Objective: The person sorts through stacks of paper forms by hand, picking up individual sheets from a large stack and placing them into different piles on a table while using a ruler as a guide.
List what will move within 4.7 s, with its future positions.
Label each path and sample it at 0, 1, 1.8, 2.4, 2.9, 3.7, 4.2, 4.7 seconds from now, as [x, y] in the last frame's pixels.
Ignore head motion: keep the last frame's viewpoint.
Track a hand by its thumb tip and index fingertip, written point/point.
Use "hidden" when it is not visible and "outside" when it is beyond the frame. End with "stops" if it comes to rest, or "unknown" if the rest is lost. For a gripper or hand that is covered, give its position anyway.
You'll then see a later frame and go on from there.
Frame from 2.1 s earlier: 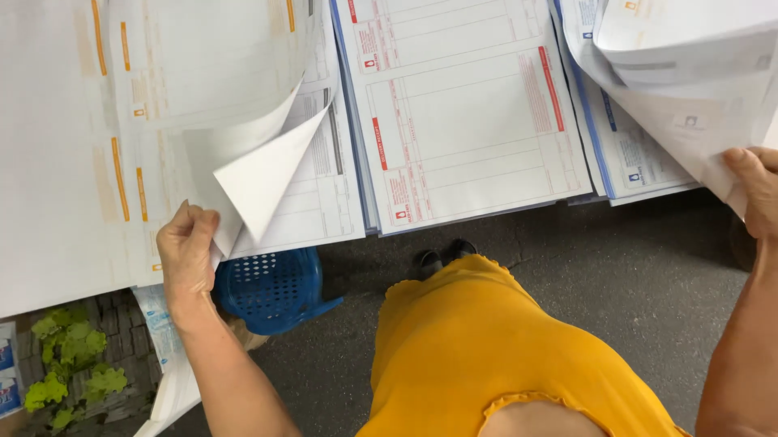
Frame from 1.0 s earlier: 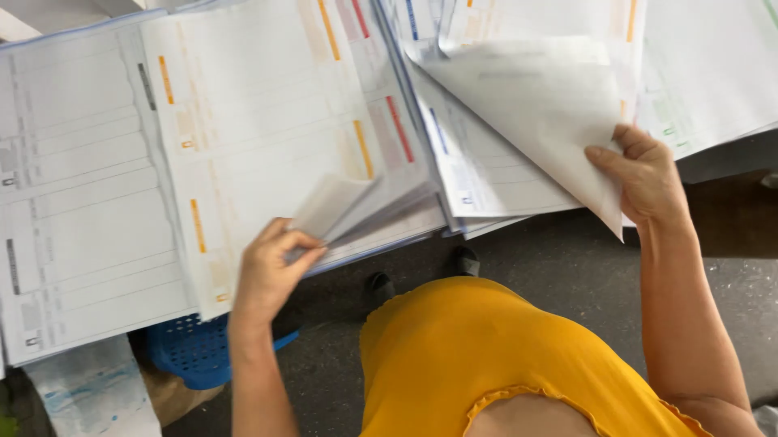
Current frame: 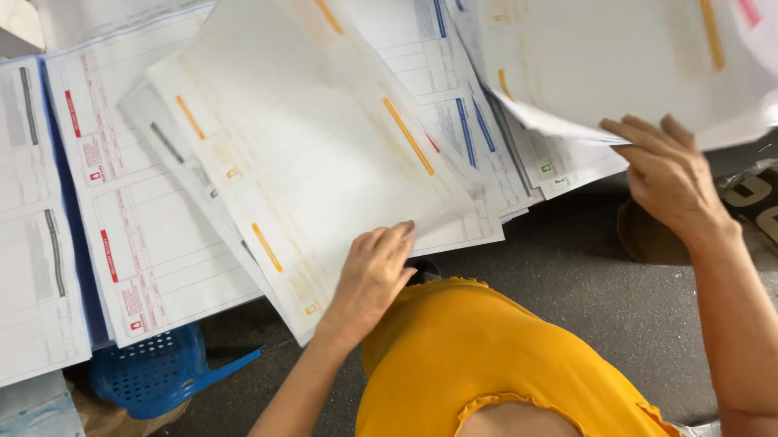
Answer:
set of paper forms with orange top sheet: [614, 55] [504, 44] outside [587, 16] [548, 10] outside outside [474, 8]
set of paper forms with orange top sheet: [304, 158] [342, 154] hidden hidden hidden hidden hidden hidden
left hand: [404, 259]/[412, 234] [405, 236]/[417, 215] [554, 177]/[558, 163] [627, 80]/[610, 82] outside [209, 4]/outside [156, 47]/[150, 33] [189, 92]/[185, 81]
right hand: [625, 149]/[618, 163] [453, 165]/[435, 144] outside/[494, 1] [668, 51]/[661, 52] unknown

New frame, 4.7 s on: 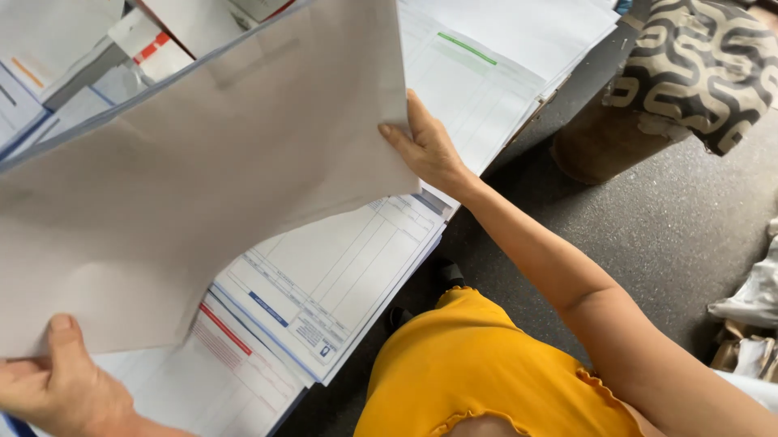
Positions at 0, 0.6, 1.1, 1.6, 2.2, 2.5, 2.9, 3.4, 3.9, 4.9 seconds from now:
set of paper forms with orange top sheet: [213, 182] outside outside outside hidden hidden hidden hidden hidden hidden
left hand: [72, 339]/[64, 332] [359, 251]/[347, 238] [364, 236]/[356, 223] [354, 246]/[344, 231] [316, 357]/[307, 336] [309, 345]/[298, 323] [266, 319]/[241, 303] [314, 367]/[304, 368] [291, 433]/[281, 411] outside
right hand: [381, 125]/[382, 89] outside [592, 17]/outside [268, 61]/[255, 53] [174, 87]/[180, 80] [181, 88]/[178, 79] [215, 184]/[217, 176] [321, 334]/[338, 319] [330, 384]/[314, 376] outside

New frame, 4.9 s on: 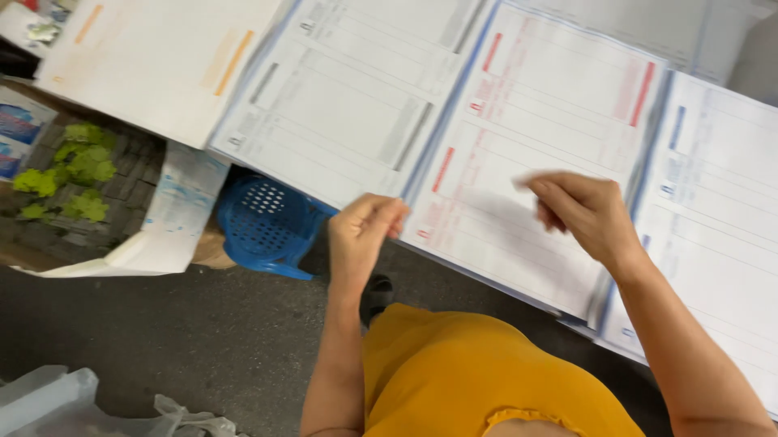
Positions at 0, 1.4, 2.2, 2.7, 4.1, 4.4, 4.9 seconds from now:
set of paper forms with orange top sheet: [158, 55] hidden [387, 84] [391, 95] [584, 159] [564, 163] [744, 262]
set of paper forms with orange top sheet: hidden [168, 53] [182, 36] [194, 39] [364, 55] [350, 44] [471, 136]
left hand: [397, 209]/[402, 205] [174, 129]/[181, 107] [155, 98]/[155, 90] [143, 83]/[142, 75] [317, 145]/[295, 153] [291, 109]/[279, 96] [460, 276]/[482, 252]

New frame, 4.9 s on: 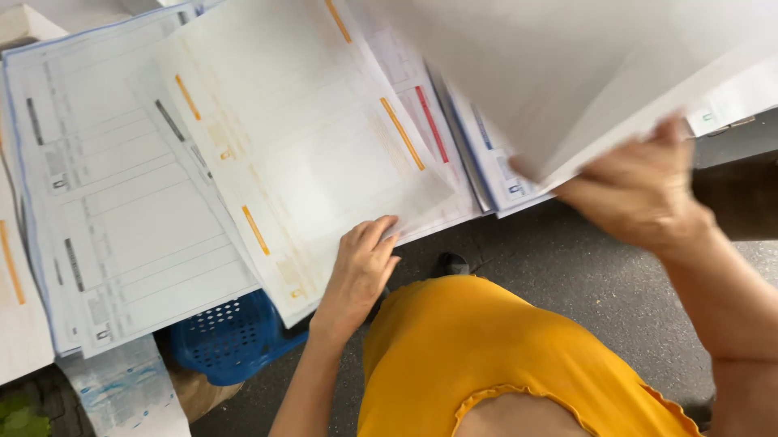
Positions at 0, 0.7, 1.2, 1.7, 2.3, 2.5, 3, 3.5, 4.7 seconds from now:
set of paper forms with orange top sheet: [571, 73] [509, 72] [537, 73] [689, 26] [750, 13] outside outside outside outside
set of paper forms with orange top sheet: [298, 146] [282, 152] [273, 139] [487, 78] [505, 61] [520, 25] [594, 18] [656, 109] hidden
left hand: [398, 262]/[397, 229] [341, 263]/[335, 256] [275, 230]/[217, 212] [576, 172]/[608, 140] [547, 161]/[539, 156] [536, 136]/[528, 107] [659, 90]/[694, 55] [746, 124]/[728, 131] outside
right hand: [550, 159]/[538, 160] [564, 183]/[562, 176] [620, 120]/[628, 83] [758, 64]/[740, 83] [760, 109]/[764, 102] outside outside outside outside

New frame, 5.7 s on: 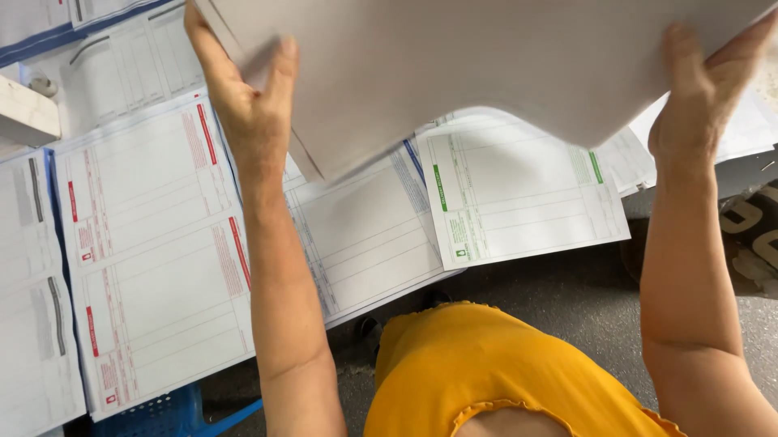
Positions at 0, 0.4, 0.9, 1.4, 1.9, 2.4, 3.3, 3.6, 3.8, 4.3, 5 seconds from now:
set of paper forms with orange top sheet: [462, 61] [504, 68] [692, 91] hidden hidden hidden hidden hidden hidden hidden hidden
green printed form sheet: [523, 188] [523, 188] [517, 123] [479, 144] stops
left hand: [279, 51]/[236, 10] [418, 164]/[409, 141] [532, 245]/[523, 204] [397, 237]/[399, 219] [243, 298]/[232, 279] outside outside outside outside outside outside
right hand: [671, 39]/outside [675, 53]/[695, 16] [735, 151]/[759, 128] [602, 114]/[606, 112] [303, 305]/[277, 288] [171, 370]/[150, 359] [84, 406]/[62, 391] outside outside outside/[38, 429] [1, 324]/outside

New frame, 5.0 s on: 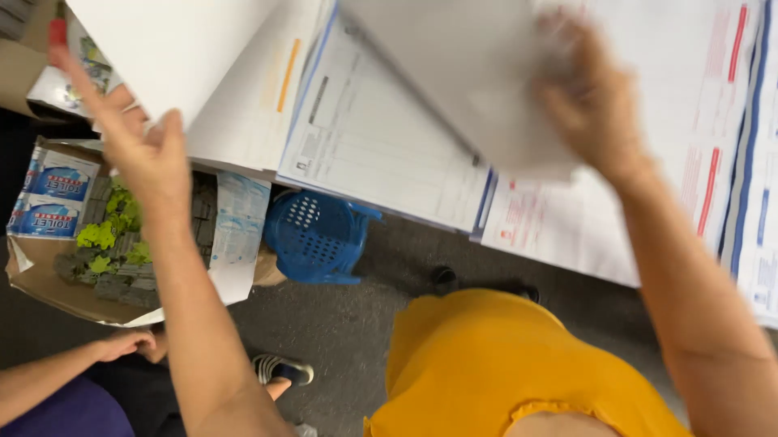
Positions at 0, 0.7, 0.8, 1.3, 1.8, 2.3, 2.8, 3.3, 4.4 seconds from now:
set of paper forms with orange top sheet: [468, 73] [671, 128] [671, 126] [653, 139] [674, 132] outside [733, 157] [748, 149] outside
set of paper forms with orange top sheet: [170, 55] [480, 56] [468, 52] [451, 41] [558, 24] [622, 105] [525, 111] [566, 87] outside
left hand: [181, 109]/[138, 73] [397, 194]/[403, 183] [390, 189]/[390, 179] [345, 140]/[336, 137] [425, 129]/[407, 121] [495, 263]/[512, 236] [434, 225]/[424, 230] [419, 165]/[413, 139] [680, 297]/[686, 285]
right hand: [544, 85]/[552, 38] [623, 278]/[630, 259] [636, 274]/[633, 256] [629, 267]/[635, 261] [724, 209]/outside outside [703, 313]/[696, 298] [709, 302]/[704, 286] outside

